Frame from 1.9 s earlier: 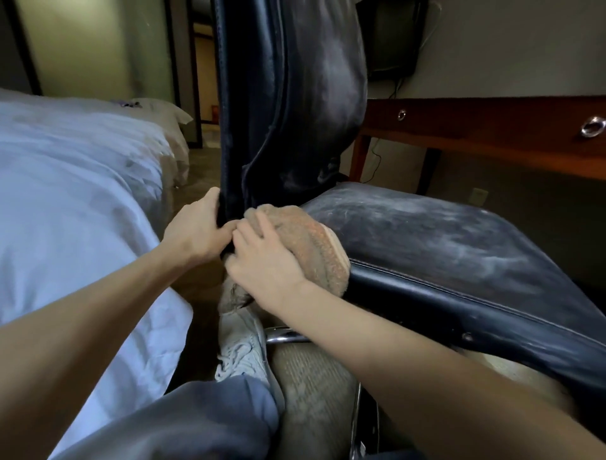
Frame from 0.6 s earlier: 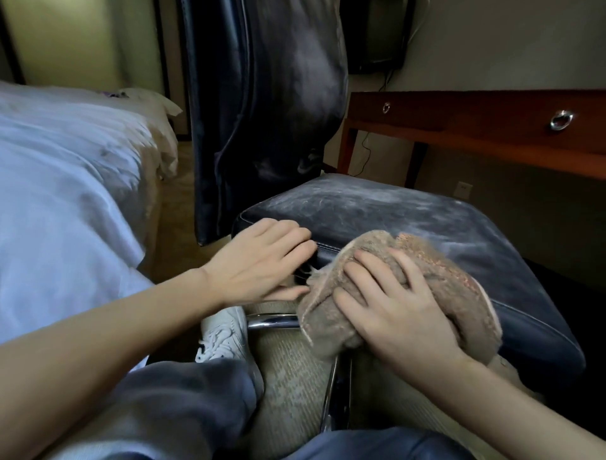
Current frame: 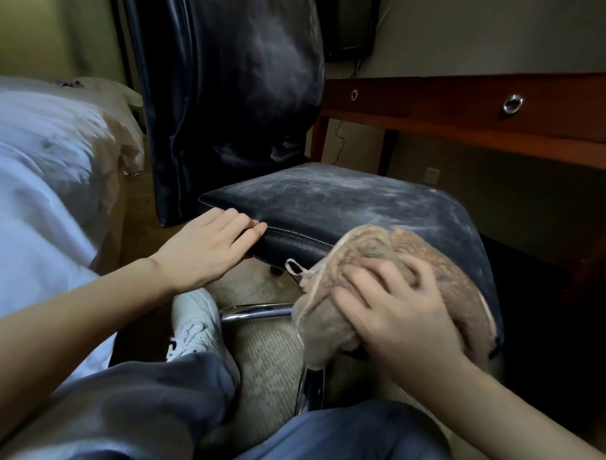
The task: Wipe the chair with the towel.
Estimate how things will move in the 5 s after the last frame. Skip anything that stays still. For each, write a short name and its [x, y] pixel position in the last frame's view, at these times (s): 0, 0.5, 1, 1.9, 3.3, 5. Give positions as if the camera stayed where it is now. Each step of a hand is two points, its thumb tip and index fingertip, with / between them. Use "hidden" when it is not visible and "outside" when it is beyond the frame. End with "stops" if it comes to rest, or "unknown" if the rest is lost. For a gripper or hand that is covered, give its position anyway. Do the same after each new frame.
brown towel: [393, 289] [461, 346] [389, 284] [416, 296] [193, 208] outside
black leather swivel chair: [279, 180] [286, 183] [282, 184] [260, 175] [243, 140] [243, 90]
left hand: [236, 236]/[258, 217] [237, 236]/[256, 214] [260, 255]/[255, 226] [236, 243]/[226, 208] [155, 114]/[174, 131] outside
right hand: [354, 288]/[350, 293] [485, 351]/[457, 335] [327, 273]/[328, 277] [384, 304]/[374, 283] [202, 201]/[203, 191] outside

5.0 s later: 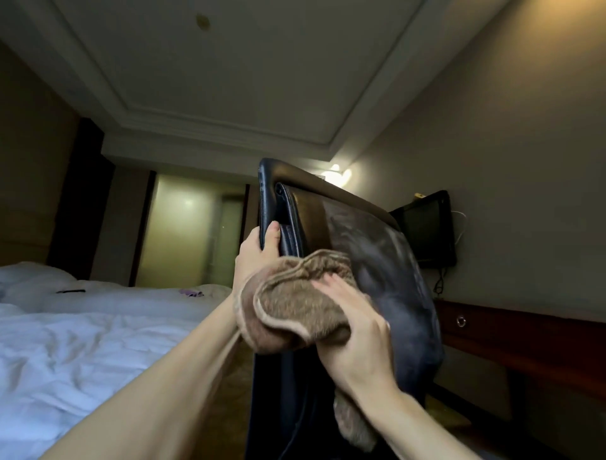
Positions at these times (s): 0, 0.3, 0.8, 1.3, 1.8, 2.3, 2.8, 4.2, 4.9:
brown towel: [303, 308] [339, 356] [289, 216] [296, 363] [321, 208] [320, 401] [381, 355] outside outside
black leather swivel chair: [365, 398] [354, 406] [334, 386] [342, 432] [336, 399] [364, 431] [364, 436] [359, 421] [350, 419]
left hand: [275, 223]/[282, 234] [273, 218]/[282, 234] [262, 234]/[266, 239] [270, 226]/[277, 242] [270, 227]/[276, 249] [271, 232]/[279, 245] [279, 277]/[284, 286] [273, 299]/[283, 312] [273, 301]/[282, 317]
right hand: [319, 322]/[315, 276] [364, 343]/[340, 304] [292, 228]/[285, 192] [317, 373]/[300, 329] [324, 218]/[322, 185] [327, 422]/[329, 348] [408, 364]/[388, 302] [350, 451]/[357, 445] [355, 404]/[360, 410]

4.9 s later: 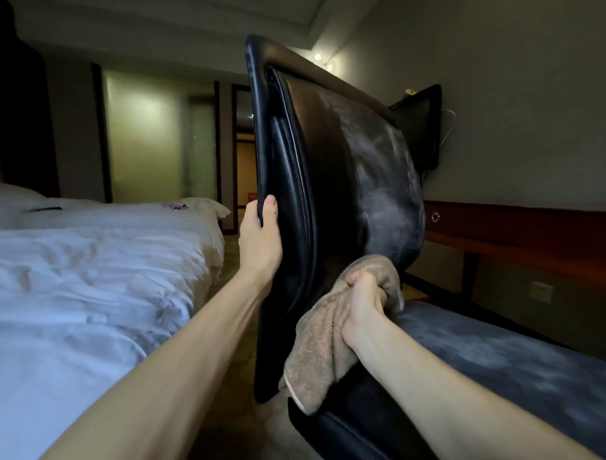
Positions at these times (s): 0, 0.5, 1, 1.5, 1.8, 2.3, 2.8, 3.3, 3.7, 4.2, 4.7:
brown towel: [331, 327] [357, 117] [338, 125] [377, 275] [393, 135] [360, 138] [380, 295] [350, 123] [350, 168] [382, 146] [350, 148]
black leather swivel chair: [341, 289] [353, 297] [336, 273] [347, 296] [341, 283] [332, 269] [342, 303] [334, 272] [338, 284] [342, 283] [335, 287]
left hand: [268, 197]/[278, 212] [268, 196]/[273, 214] [264, 132]/[273, 157] [261, 130]/[264, 164] [259, 130]/[257, 166] [261, 133]/[260, 167] [260, 133]/[256, 167] [255, 130]/[254, 166] [258, 131]/[255, 166] [257, 128]/[254, 165] [258, 131]/[259, 158]
right hand: [345, 279]/[348, 284] [348, 134]/[355, 122] [334, 134]/[331, 115] [389, 262]/[365, 249] [417, 112]/[420, 89] [342, 119]/[341, 124] [380, 269]/[372, 262] [324, 107]/[333, 94] [340, 187]/[356, 160] [379, 122]/[379, 123] [343, 151]/[351, 140]

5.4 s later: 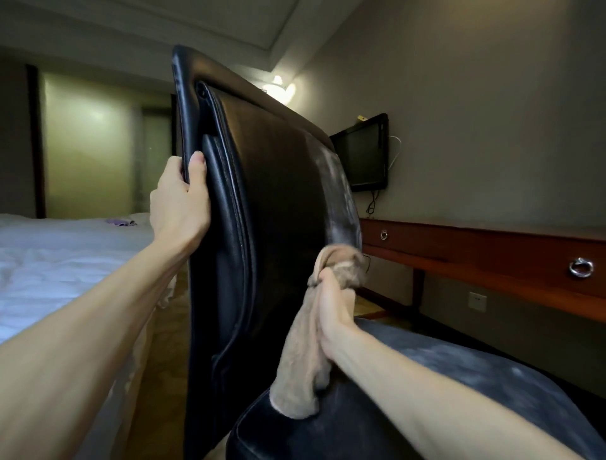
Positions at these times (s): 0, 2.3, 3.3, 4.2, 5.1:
brown towel: [311, 327] [311, 343] [320, 355] [349, 390] outside
black leather swivel chair: [289, 337] [283, 318] [292, 339] [292, 381] [301, 368]
left hand: [191, 152]/[188, 187] [189, 151]/[191, 187] [206, 283]/[212, 294] [191, 338]/[190, 321] [275, 362]/[295, 366]
right hand: [324, 272]/[329, 288] [319, 309]/[307, 310] [297, 357]/[323, 329] [315, 340]/[341, 345] outside/[324, 453]

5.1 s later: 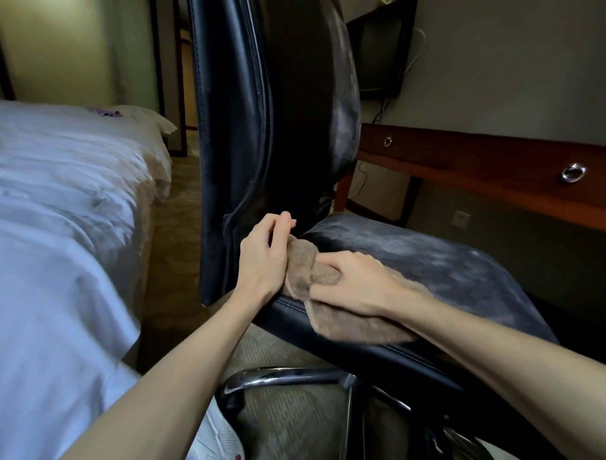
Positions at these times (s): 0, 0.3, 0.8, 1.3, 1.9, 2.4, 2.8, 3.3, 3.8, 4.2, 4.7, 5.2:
brown towel: [336, 299] [390, 266] [328, 249] [316, 253] [337, 254] [338, 272] [387, 279] [353, 264] [369, 298] [428, 278] [390, 257] [392, 280]
black leather swivel chair: [303, 223] [304, 229] [293, 212] [303, 211] [302, 204] [318, 217] [315, 233] [299, 221] [316, 225] [310, 225] [309, 222] [317, 220]
left hand: [281, 212]/[296, 224] [278, 203]/[301, 221] [259, 197]/[284, 227] [266, 195]/[273, 232] [268, 198]/[267, 234] [267, 197]/[267, 235] [261, 200]/[277, 235] [256, 204]/[276, 240] [276, 208]/[275, 240] [286, 222]/[283, 244] [276, 217]/[279, 242] [276, 220]/[278, 243]
right hand: [309, 288]/[317, 284] [362, 225]/[359, 208] [299, 219]/[313, 228] [288, 236]/[293, 240] [306, 228]/[317, 221] [292, 257]/[307, 264] [351, 225]/[350, 210] [314, 231]/[329, 224] [323, 275]/[316, 263] [384, 228]/[368, 196] [339, 237]/[347, 226] [335, 258]/[346, 270]

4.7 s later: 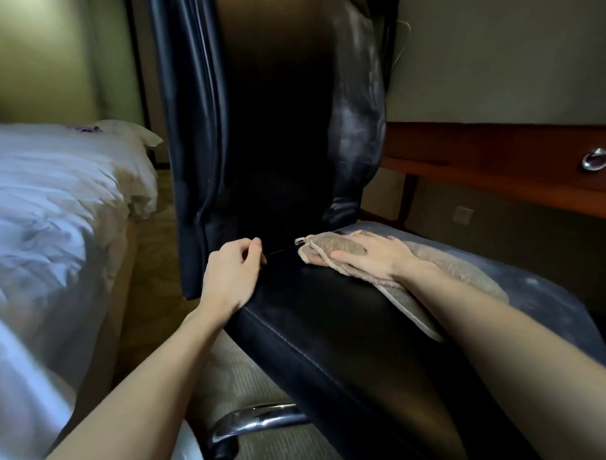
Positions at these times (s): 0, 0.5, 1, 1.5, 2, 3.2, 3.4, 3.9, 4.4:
brown towel: [393, 270] [399, 308] [470, 314] [420, 309] [408, 429] [339, 350] [343, 363] [425, 336] [454, 448]
black leather swivel chair: [294, 237] [303, 234] [298, 242] [297, 245] [297, 256] [289, 252] [286, 249] [297, 248] [331, 252]
left hand: [254, 235]/[259, 263] [252, 238]/[257, 266] [248, 244]/[255, 272] [247, 242]/[260, 265] [232, 246]/[261, 278] [203, 239]/[253, 259] [198, 239]/[247, 256] [195, 218]/[237, 243] [279, 237]/[276, 250]
right hand: [332, 252]/[340, 235] [325, 286]/[342, 296] [394, 242]/[387, 199] [375, 279]/[385, 253] [321, 388]/[333, 366] [247, 304]/[245, 277] [249, 329]/[247, 311] [369, 297]/[366, 264] [377, 364]/[384, 366]

